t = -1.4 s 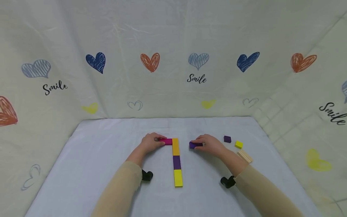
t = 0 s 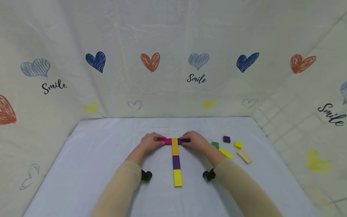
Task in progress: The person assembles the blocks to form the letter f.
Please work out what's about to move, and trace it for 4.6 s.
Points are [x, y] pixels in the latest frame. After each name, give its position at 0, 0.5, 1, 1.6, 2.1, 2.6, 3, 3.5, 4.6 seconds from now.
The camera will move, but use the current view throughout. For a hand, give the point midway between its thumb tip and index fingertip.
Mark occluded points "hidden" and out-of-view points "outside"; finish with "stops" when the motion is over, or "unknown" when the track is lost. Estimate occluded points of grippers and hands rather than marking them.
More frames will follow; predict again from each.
long yellow block: [226, 153] [226, 153] [226, 153] [226, 153] [224, 155] [225, 155] [225, 156] [226, 157] [208, 141]
right hand: [185, 143] [187, 142] [199, 142] [222, 146] [228, 153] [228, 155] [227, 155] [228, 154] [211, 136]

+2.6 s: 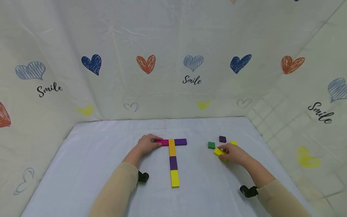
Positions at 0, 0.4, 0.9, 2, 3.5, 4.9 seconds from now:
long yellow block: [221, 154] [221, 155] [222, 156] [204, 141] [171, 132] [171, 134]
right hand: [224, 154] [223, 155] [224, 153] [207, 136] [175, 129] [175, 132]

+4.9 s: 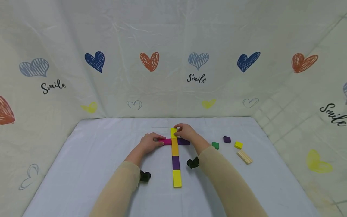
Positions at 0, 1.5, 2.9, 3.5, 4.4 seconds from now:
right hand: [178, 131] [209, 135] [248, 155] [246, 156] [244, 151]

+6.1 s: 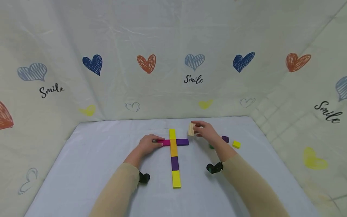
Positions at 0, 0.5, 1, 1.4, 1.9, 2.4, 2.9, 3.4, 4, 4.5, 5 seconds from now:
plain wooden block: [192, 129] [182, 124] [178, 122] [176, 122] stops
right hand: [198, 125] [188, 119] [184, 117] [183, 118] [181, 121] [181, 123] [181, 123] [184, 121] [190, 126] [205, 135] [217, 142]

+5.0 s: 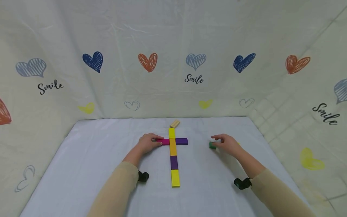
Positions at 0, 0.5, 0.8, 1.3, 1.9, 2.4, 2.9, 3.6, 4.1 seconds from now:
small green block: [213, 145] [212, 145] [213, 144] [212, 141] [204, 133] [195, 127] [189, 123] [184, 121] [183, 120]
right hand: [216, 142] [217, 146] [217, 146] [217, 141] [209, 133] [199, 127] [194, 124] [189, 121] [188, 121]

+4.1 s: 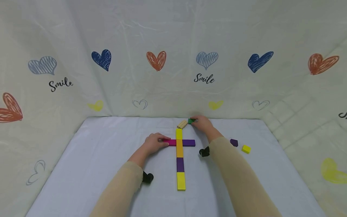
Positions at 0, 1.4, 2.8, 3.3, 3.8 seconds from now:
right hand: [196, 122] [198, 120] [238, 141] [240, 144] [239, 142]

